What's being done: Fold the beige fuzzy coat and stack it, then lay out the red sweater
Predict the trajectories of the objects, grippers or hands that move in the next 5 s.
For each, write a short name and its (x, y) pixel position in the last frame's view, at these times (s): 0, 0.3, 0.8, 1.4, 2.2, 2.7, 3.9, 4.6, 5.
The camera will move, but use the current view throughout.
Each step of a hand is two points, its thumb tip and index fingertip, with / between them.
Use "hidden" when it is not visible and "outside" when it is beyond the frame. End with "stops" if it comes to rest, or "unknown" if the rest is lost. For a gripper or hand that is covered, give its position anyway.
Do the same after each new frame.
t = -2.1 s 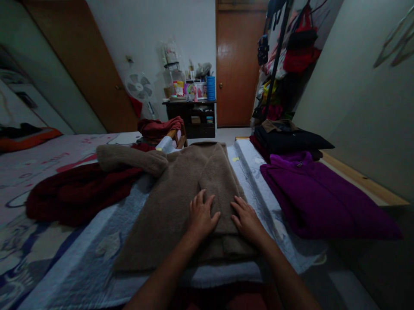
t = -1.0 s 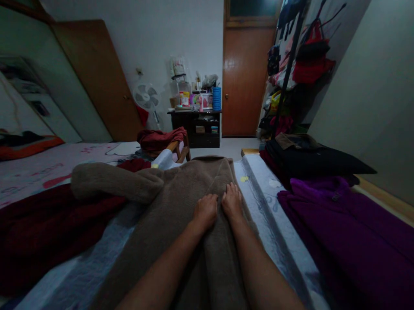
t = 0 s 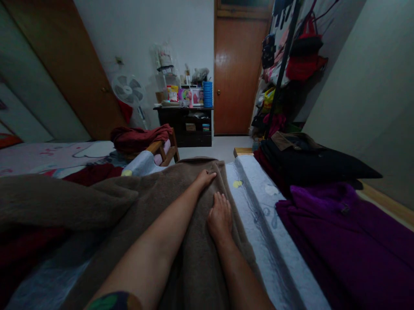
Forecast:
beige fuzzy coat: (181, 241) (184, 237) (184, 234) (182, 239) (171, 256) (170, 266) (152, 283) (150, 281) (154, 280)
left hand: (216, 174)/(212, 175) (218, 167)/(219, 171) (218, 170)/(215, 169) (221, 184)/(223, 177) (207, 218)/(206, 202) (209, 219)/(207, 202) outside/(213, 272) outside/(212, 297) outside/(210, 301)
right hand: (216, 209)/(215, 194) (216, 209)/(215, 194) (215, 210)/(214, 195) (215, 209)/(215, 196) (215, 208)/(215, 196) (218, 234)/(216, 219) outside/(226, 279) outside/(216, 278) outside/(216, 279)

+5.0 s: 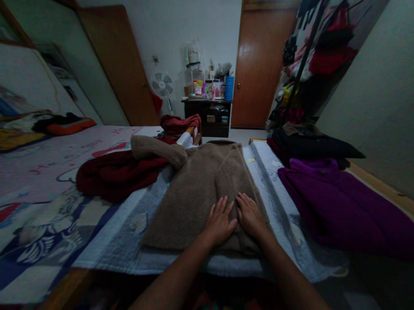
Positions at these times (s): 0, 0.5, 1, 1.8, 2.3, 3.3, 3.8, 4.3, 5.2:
beige fuzzy coat: (205, 191) (206, 192) (206, 192) (208, 194) (211, 192) (212, 194) (211, 194) (217, 195) (228, 193)
left hand: (235, 222)/(233, 203) (233, 225)/(229, 206) (227, 222)/(230, 211) (189, 165)/(178, 156) (196, 165)/(185, 161) (188, 196)/(187, 185) (171, 205)/(171, 190) (181, 206)/(181, 192) (215, 214)/(212, 197)
right hand: (240, 208)/(236, 198) (237, 204)/(235, 200) (225, 193)/(224, 185) unknown

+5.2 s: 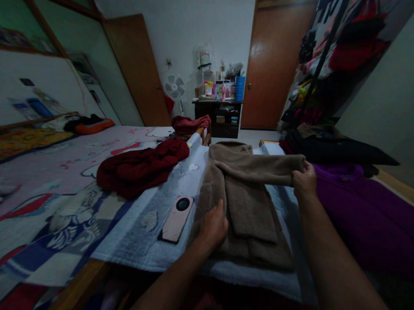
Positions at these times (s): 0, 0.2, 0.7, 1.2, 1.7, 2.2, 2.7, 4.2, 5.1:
left hand: (223, 218)/(221, 200) (227, 215)/(224, 198) (227, 214)/(227, 206) (219, 207)/(215, 190) (220, 207)/(217, 191) (220, 207)/(217, 193) (220, 225)/(221, 209) (220, 201)/(219, 189) (224, 222)/(222, 204)
right hand: (292, 172)/(301, 160) (294, 174)/(303, 162) (278, 182)/(288, 171) (255, 209)/(259, 199) (243, 209)/(240, 203) (231, 208)/(231, 204) (268, 216)/(261, 206) (232, 198)/(228, 190) (233, 221)/(228, 208)

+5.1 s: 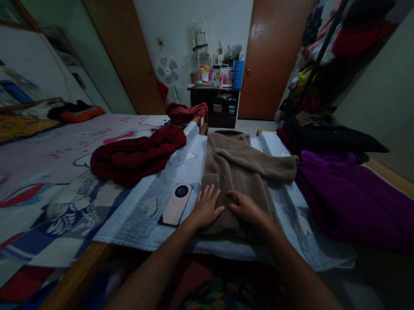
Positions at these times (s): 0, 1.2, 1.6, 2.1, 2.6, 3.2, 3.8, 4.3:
left hand: (222, 207)/(220, 191) (217, 166)/(214, 158) (216, 164)/(217, 161) (219, 155)/(220, 150) (220, 157)/(221, 151) (222, 144)/(217, 139) (224, 140)/(219, 137) (220, 140)/(218, 138)
right hand: (231, 206)/(225, 194) (261, 160)/(259, 157) (261, 156)/(264, 157) (272, 146)/(272, 148) (229, 152)/(230, 148) (231, 157)/(231, 150) stops

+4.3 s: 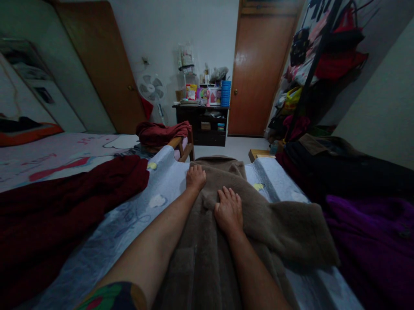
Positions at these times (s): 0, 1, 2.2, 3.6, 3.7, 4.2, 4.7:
beige fuzzy coat: (220, 235) (220, 238) (220, 246) (220, 249) (220, 246) (220, 241) (221, 239)
left hand: (204, 171)/(201, 169) (206, 181)/(204, 175) (203, 206)/(201, 195) (203, 208)/(201, 196) (203, 206)/(201, 194) (203, 187)/(197, 180) (208, 177)/(201, 168)
right hand: (219, 203)/(218, 191) (220, 202)/(219, 191) (220, 201)/(219, 191) (211, 205)/(212, 193) stops

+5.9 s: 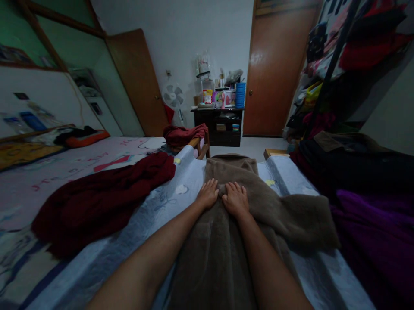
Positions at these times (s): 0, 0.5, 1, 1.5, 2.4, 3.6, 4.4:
beige fuzzy coat: (232, 228) (231, 236) (234, 235) (236, 240) (235, 245) stops
left hand: (217, 190)/(217, 182) (220, 212)/(216, 202) (223, 232)/(217, 214) (219, 232)/(217, 214) (218, 231)/(217, 215) (221, 307)/(219, 267) outside/(226, 268)
right hand: (225, 196)/(225, 186) (225, 196)/(226, 186) (223, 198)/(226, 186) (220, 218)/(226, 199) (218, 284)/(228, 239) outside/(232, 262) (255, 262)/(257, 239)

